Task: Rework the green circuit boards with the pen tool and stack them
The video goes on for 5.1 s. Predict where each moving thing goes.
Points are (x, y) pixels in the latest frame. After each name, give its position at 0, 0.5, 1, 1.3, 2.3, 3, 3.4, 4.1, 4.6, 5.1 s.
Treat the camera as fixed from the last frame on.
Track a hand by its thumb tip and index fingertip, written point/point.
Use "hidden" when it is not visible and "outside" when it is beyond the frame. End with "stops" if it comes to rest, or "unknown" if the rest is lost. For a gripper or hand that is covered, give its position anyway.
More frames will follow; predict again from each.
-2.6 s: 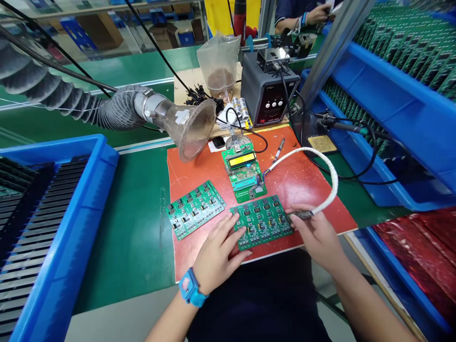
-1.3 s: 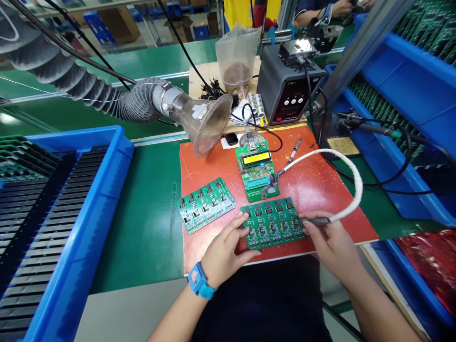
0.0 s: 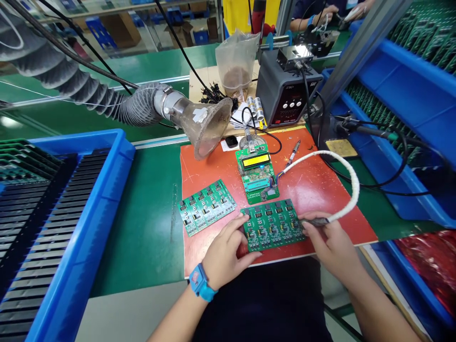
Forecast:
pen tool with white cable: (318, 222) (318, 222) (321, 223) (316, 225) (305, 224) stops
left hand: (257, 254)/(247, 250) (258, 253)/(250, 239) stops
right hand: (305, 222)/(303, 218) (305, 222)/(303, 218) (306, 223)/(305, 217) (302, 225)/(301, 219) (294, 227)/(290, 220) stops

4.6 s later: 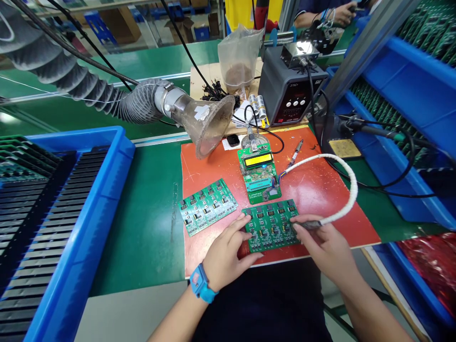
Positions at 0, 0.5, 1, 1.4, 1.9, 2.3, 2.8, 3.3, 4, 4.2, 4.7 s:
pen tool with white cable: (311, 225) (310, 225) (312, 225) (303, 229) (296, 229) stops
left hand: (260, 255)/(252, 239) (259, 255)/(253, 238) (260, 255)/(253, 238) (260, 255)/(253, 239) (260, 255)/(252, 238) (260, 255)/(252, 238) (274, 254)/(273, 224) (273, 252)/(270, 224) (272, 251)/(266, 225) (270, 249)/(260, 229) (271, 251)/(261, 231)
right hand: (296, 226)/(295, 221) (297, 226)/(295, 222) (298, 226)/(296, 221) (290, 230)/(287, 225) (284, 230)/(280, 224) stops

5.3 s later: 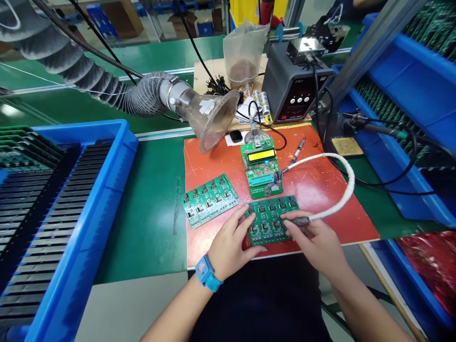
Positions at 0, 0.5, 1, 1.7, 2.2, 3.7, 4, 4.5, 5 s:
pen tool with white cable: (300, 221) (288, 224) (286, 224) (286, 224) (285, 223) (287, 223) (286, 225) (277, 227) (273, 229)
left hand: (262, 250)/(256, 214) (263, 247)/(257, 214) (262, 247)/(257, 214) (262, 248)/(254, 216) (262, 248)/(253, 230) (263, 249)/(255, 224) stops
right hand: (287, 222)/(285, 219) (276, 224)/(273, 221) (274, 224)/(271, 222) (274, 224)/(272, 222) (274, 223)/(272, 221) (273, 223)/(272, 221) (275, 225)/(272, 222) (265, 228)/(263, 224) (263, 227)/(260, 224)

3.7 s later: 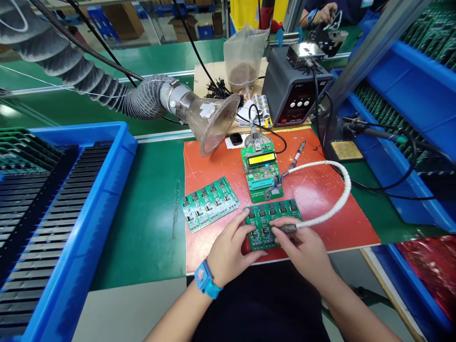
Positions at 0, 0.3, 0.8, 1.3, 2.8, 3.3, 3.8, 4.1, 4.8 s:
pen tool with white cable: (288, 228) (288, 230) (278, 232) (274, 234) (276, 233) (276, 232) (276, 233) (276, 232) (319, 229)
green circuit board: (274, 224) (275, 224) (275, 224) (275, 224) (275, 224) (275, 224) (276, 224) (276, 223) (261, 220)
left hand: (263, 254)/(256, 229) (264, 253)/(256, 229) (263, 253)/(257, 229) (262, 252)/(256, 229) (263, 252)/(256, 229) (262, 252)/(256, 229) (260, 250)/(261, 210) (262, 249)/(261, 207) (249, 249)/(244, 206)
right hand: (275, 228)/(273, 225) (276, 229)/(273, 227) (266, 232)/(264, 228) (264, 232)/(261, 229) (266, 231)/(262, 229) (266, 232)/(262, 229) (265, 232)/(262, 229) (265, 231)/(262, 229) (301, 226)/(298, 221)

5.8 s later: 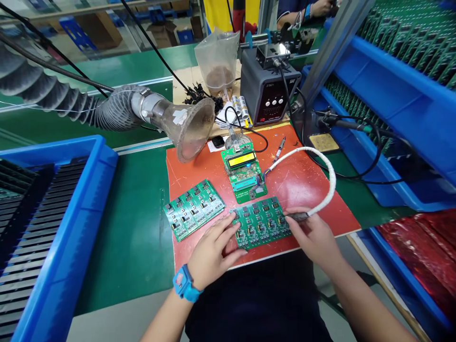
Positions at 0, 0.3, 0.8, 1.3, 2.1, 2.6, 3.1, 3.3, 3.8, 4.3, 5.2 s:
pen tool with white cable: (299, 217) (301, 217) (301, 216) (302, 216) (302, 216) (301, 217) (302, 217) (304, 217) (295, 220) (289, 220) (292, 217)
left hand: (244, 251)/(240, 224) (244, 258)/(241, 230) (245, 256)/(241, 234) (251, 261)/(248, 223) (252, 256)/(243, 218) (260, 249)/(260, 222) (257, 247)/(256, 223) (257, 245)/(256, 226) (258, 246)/(257, 226) (257, 244)/(257, 226) (270, 244)/(270, 219)
right hand: (287, 218)/(286, 213) (288, 218)/(288, 213) (288, 218)/(288, 213) (288, 218)/(289, 213) (288, 218)/(289, 214) (288, 218)/(288, 214) (289, 219)/(289, 214) (291, 218)/(290, 213) (283, 222)/(281, 217) (278, 221)/(276, 217) (279, 220)/(278, 217)

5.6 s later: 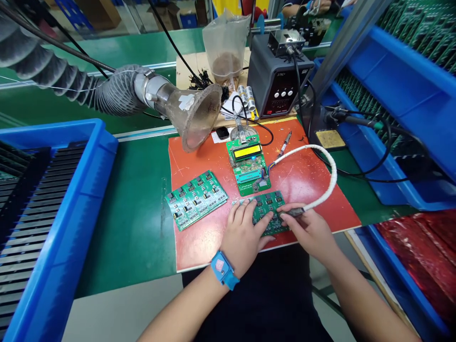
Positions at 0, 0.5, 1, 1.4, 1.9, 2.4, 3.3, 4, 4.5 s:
pen tool with white cable: (296, 212) (295, 212) (296, 213) (296, 212) (296, 212) (296, 212) (295, 211) (296, 212) (286, 217)
left hand: (272, 236)/(271, 213) (267, 239)/(261, 208) (248, 244)/(243, 213) stops
right hand: (282, 214)/(281, 210) (282, 214)/(281, 210) (281, 213)/(281, 211) (284, 215)/(281, 211) (283, 214)/(281, 211) (283, 213)/(281, 211) (283, 213)/(281, 211) (284, 213)/(282, 210) (274, 217)/(272, 215)

